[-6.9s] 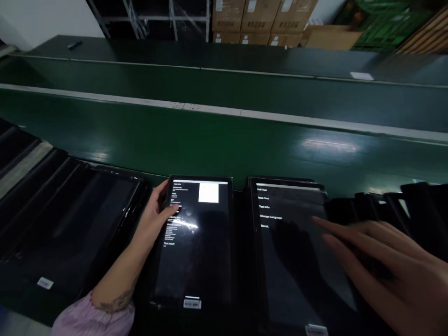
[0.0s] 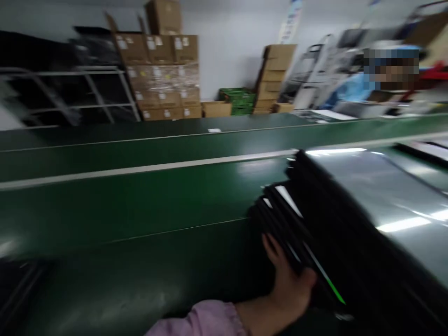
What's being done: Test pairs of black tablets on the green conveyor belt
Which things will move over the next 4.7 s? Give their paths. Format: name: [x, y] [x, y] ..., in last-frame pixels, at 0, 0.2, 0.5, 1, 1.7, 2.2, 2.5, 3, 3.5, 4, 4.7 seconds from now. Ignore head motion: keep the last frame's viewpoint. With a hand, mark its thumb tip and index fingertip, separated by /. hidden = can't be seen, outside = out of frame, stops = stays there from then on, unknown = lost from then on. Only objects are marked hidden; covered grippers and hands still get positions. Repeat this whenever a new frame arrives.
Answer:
black tablet: hidden hidden hidden hidden hidden outside outside outside [74, 327] [58, 327] [49, 320]
black tablet: [18, 289] [18, 289] [18, 289] outside outside outside [99, 327] [125, 330] [167, 296] [153, 289] [153, 284]

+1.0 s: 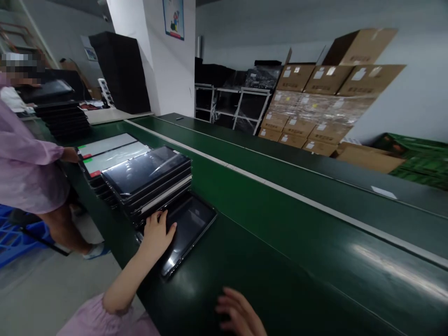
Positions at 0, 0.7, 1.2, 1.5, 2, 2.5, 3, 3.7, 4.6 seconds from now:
black tablet: hidden hidden [213, 257] [225, 252] [213, 257] [210, 248] [214, 242] [216, 235] [216, 235]
black tablet: [183, 231] [200, 252] [235, 267] [255, 279] [262, 299] [306, 316] [296, 295] [297, 289] [293, 298]
left hand: [171, 221]/[166, 212] [181, 226]/[183, 230] [217, 234]/[213, 236] [238, 239]/[236, 236] [228, 238]/[223, 233] [214, 226]/[206, 210] [250, 224]/[250, 212] [263, 245]/[262, 247] [243, 291]/[240, 290]
right hand: [220, 283]/[214, 275] [221, 247]/[221, 251] [253, 266]/[254, 264] [267, 268]/[262, 269] [288, 284]/[286, 289] [333, 298]/[343, 304] [323, 281]/[330, 276] [326, 278]/[332, 272] [335, 296]/[327, 304]

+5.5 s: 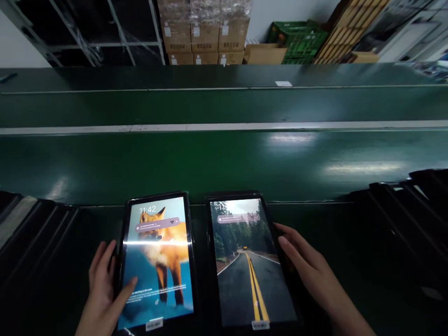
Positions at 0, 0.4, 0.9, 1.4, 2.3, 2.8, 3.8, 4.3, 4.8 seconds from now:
black tablet: [157, 261] [168, 253] [170, 250] stops
left hand: [132, 263]/[112, 237] [136, 231]/[130, 215] [154, 246]/[137, 213] [153, 250]/[138, 216] [154, 259]/[127, 221] [142, 274]/[129, 227] [156, 275]/[128, 230] [144, 291]/[134, 237] [138, 274]/[127, 229]
right hand: [279, 234]/[272, 226] [263, 247]/[273, 217] [278, 238]/[277, 218] [270, 257]/[284, 219] [288, 267]/[281, 246] [249, 326]/[235, 329] [257, 308]/[239, 308] [266, 308]/[244, 306] [285, 260]/[266, 257]

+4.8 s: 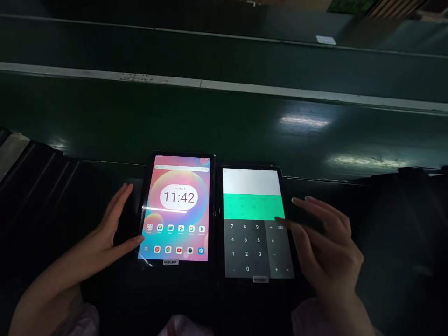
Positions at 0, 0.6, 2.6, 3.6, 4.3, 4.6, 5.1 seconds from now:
left hand: [142, 228]/[128, 186] [133, 197]/[129, 182] [136, 183]/[134, 172] [139, 197]/[139, 177] [152, 205]/[146, 177] [147, 205]/[144, 177] [144, 201]/[141, 177]
right hand: [293, 226]/[274, 222] [285, 213]/[272, 207] [284, 216]/[270, 212] [191, 207]/[184, 198] [181, 216]/[173, 210] [194, 204]/[189, 199] [193, 207]/[187, 198]

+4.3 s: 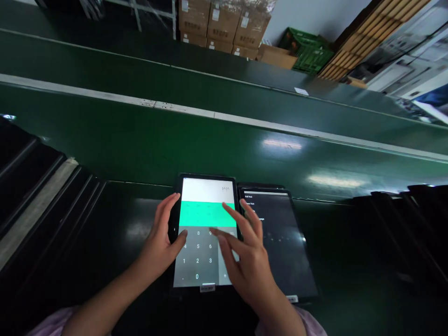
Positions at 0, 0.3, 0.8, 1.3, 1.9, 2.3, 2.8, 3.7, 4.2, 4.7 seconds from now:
left hand: [185, 225]/[178, 195] [181, 225]/[178, 196] [180, 220]/[176, 196] [175, 204]/[174, 185] [184, 194]/[176, 175] [186, 192]/[178, 176] [180, 192]/[176, 176] [175, 189]/[175, 177] [187, 192]/[174, 173] [180, 189]/[174, 172]
right hand: [223, 235]/[210, 229] [231, 223]/[222, 218] [232, 226]/[221, 217] [277, 221]/[265, 211] [304, 227]/[285, 217] [301, 229]/[285, 218] [297, 229]/[279, 223] [279, 238]/[264, 234] [291, 215]/[278, 206] [283, 212]/[268, 204]

